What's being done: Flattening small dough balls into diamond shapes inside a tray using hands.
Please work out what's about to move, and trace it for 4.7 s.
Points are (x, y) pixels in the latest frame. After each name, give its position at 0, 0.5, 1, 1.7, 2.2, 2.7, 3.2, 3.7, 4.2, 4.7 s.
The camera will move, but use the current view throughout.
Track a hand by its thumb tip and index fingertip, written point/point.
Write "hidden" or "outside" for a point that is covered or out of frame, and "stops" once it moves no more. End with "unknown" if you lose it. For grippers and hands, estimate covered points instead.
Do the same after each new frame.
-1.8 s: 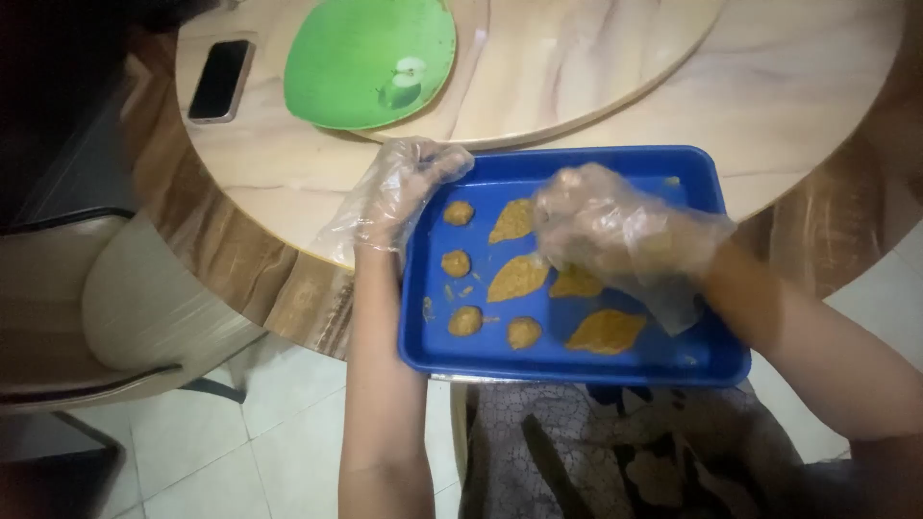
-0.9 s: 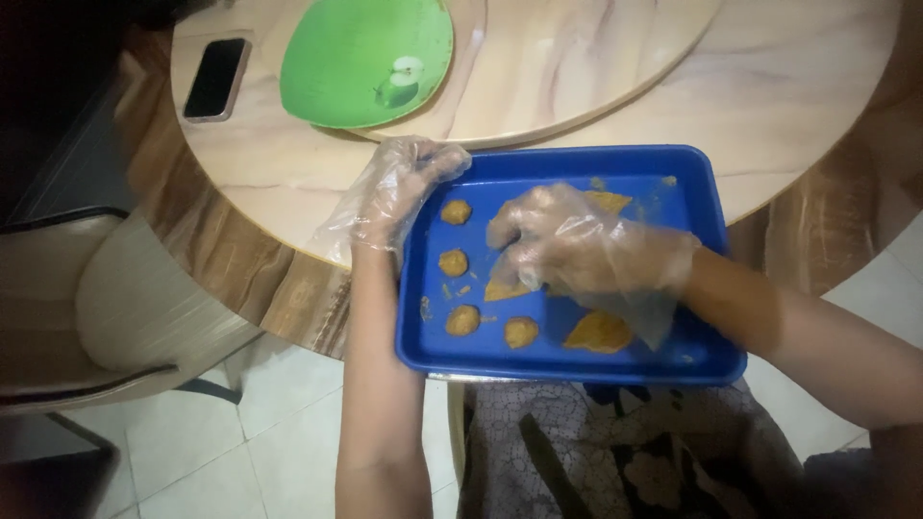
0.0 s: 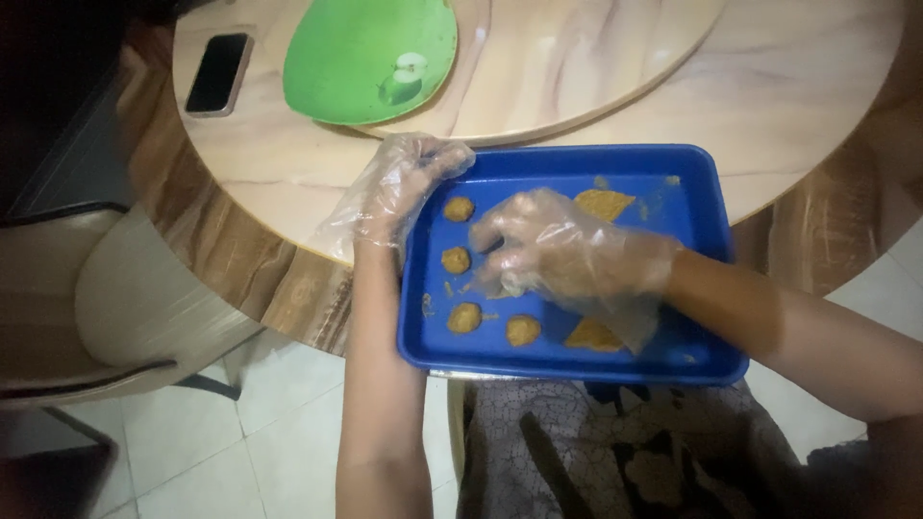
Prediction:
right hand: (490, 278)/(504, 282) (506, 251)/(518, 263) (525, 246)/(549, 256) (533, 232)/(552, 234) (542, 236)/(554, 236) (536, 256)/(551, 269) (505, 259)/(528, 274) (494, 284)/(525, 278) (494, 249)/(523, 251) (536, 242)/(563, 253)

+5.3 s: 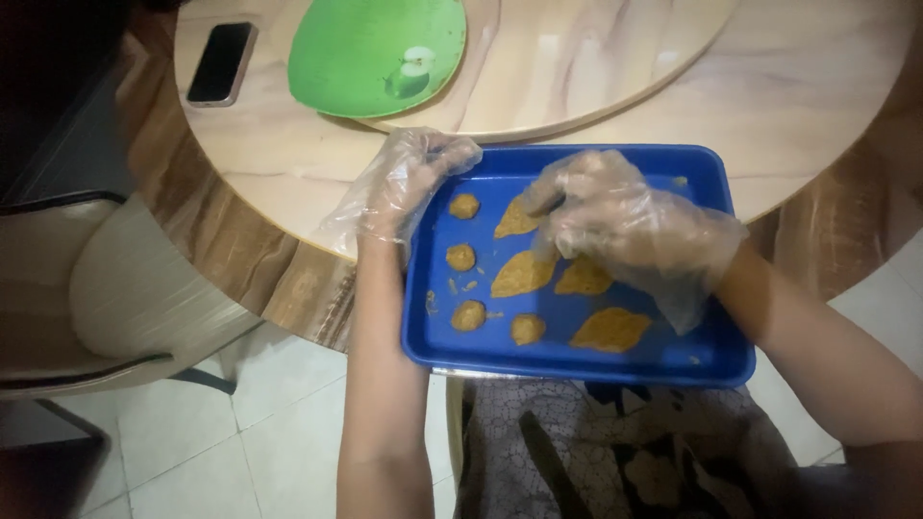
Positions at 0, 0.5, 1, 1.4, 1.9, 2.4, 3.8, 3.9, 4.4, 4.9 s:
flat diamond-shaped dough piece: (524, 272) (525, 274) (523, 271) (525, 271) (540, 265) (540, 263) (524, 267) (523, 266) (531, 266) (526, 276)
left hand: (492, 149)/(485, 153) (491, 148)/(485, 157) (487, 149)/(481, 156) (466, 140)/(467, 156) (474, 145)/(471, 161) (487, 137)/(474, 161) (482, 134)/(439, 173) (481, 134)/(432, 168) (478, 136)/(442, 172) (474, 148)/(460, 165)
right hand: (551, 237)/(577, 259) (544, 245)/(567, 259) (544, 258)/(548, 266) (533, 260)/(551, 263) (547, 243)/(555, 244) (539, 224)/(543, 235) (523, 267)/(509, 260) (525, 276)/(510, 267) (594, 190)/(572, 199) (521, 287)/(498, 276)

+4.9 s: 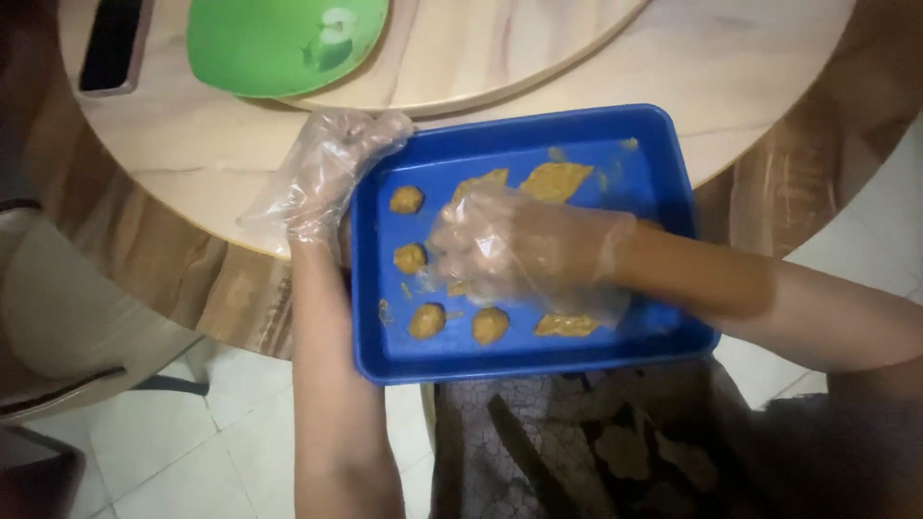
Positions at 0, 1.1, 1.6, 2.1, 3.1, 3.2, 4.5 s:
left hand: (408, 129)/(397, 148) (403, 124)/(391, 147) (417, 137)/(394, 149) (407, 143)/(384, 162) (443, 109)/(410, 120) (451, 95)/(418, 104) (409, 146)/(384, 163)
right hand: (467, 285)/(442, 274) (483, 232)/(480, 247) (496, 222)/(492, 245) (453, 349)/(496, 361) (491, 338)/(460, 339) (508, 364)/(473, 344) (481, 358)/(458, 381)

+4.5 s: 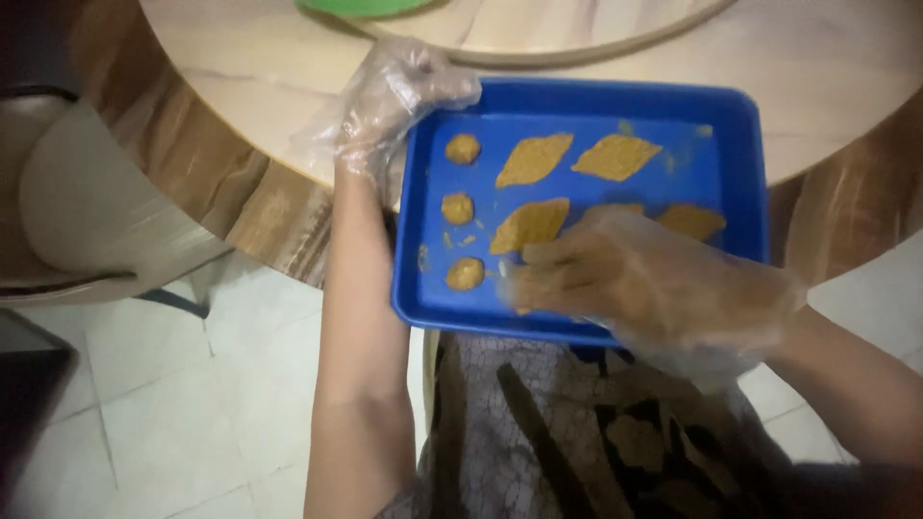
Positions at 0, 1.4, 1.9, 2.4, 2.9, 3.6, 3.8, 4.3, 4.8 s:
left hand: (481, 86)/(453, 100) (483, 80)/(446, 96) (482, 83)/(429, 100) (484, 79)/(444, 97) (480, 81)/(445, 95) (485, 82)/(458, 96) (486, 78)/(442, 97) stops
right hand: (537, 307)/(513, 324) (500, 307)/(506, 315) (518, 285)/(493, 288) (530, 288)/(511, 278) (592, 216)/(542, 215) (539, 278)/(575, 293) (539, 281)/(549, 290) (543, 289)/(527, 280) (525, 296)/(504, 279)

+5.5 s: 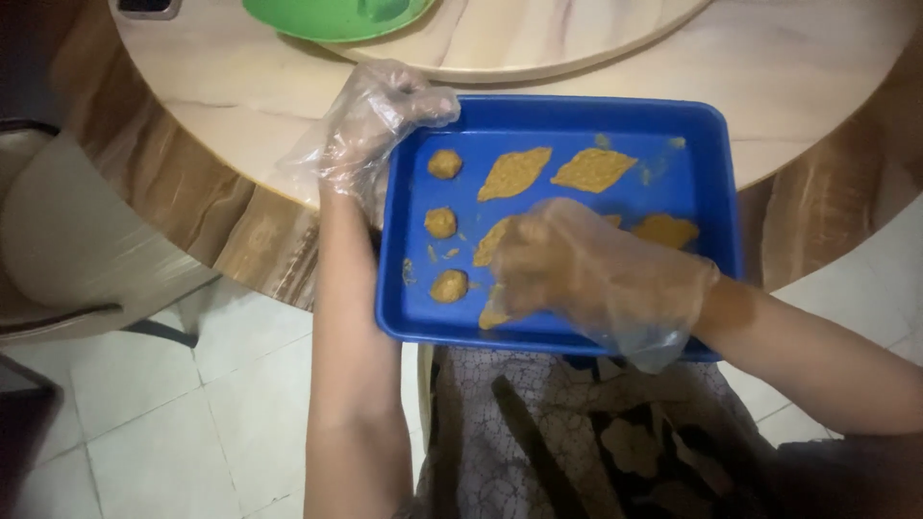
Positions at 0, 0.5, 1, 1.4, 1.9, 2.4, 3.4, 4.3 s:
right hand: (546, 287)/(519, 278) (573, 274)/(544, 272) (573, 253)/(526, 248) (553, 298)/(518, 261) (514, 304)/(509, 302) (519, 300)/(520, 299) (495, 289)/(459, 318) (520, 294)/(483, 289)

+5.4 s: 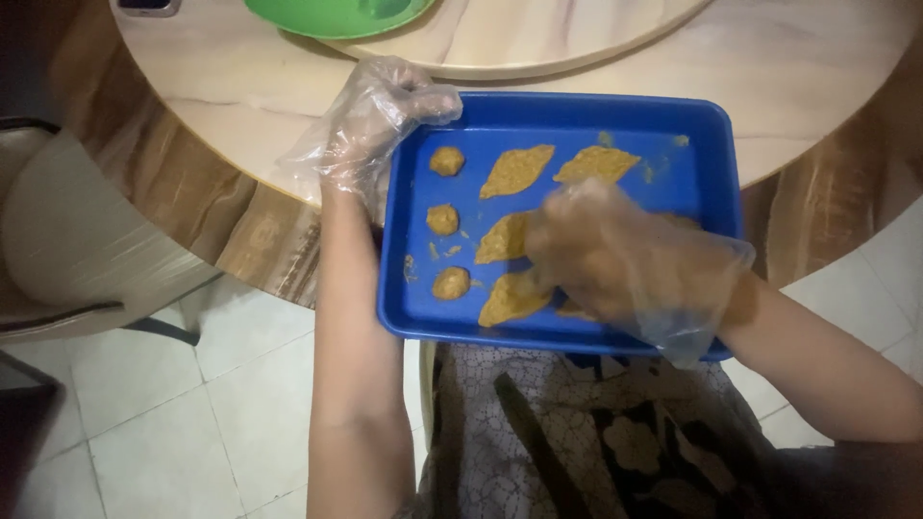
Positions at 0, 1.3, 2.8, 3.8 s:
right hand: (540, 298)/(515, 276) (518, 304)/(495, 307) (524, 296)/(513, 284) (530, 310)/(506, 296)

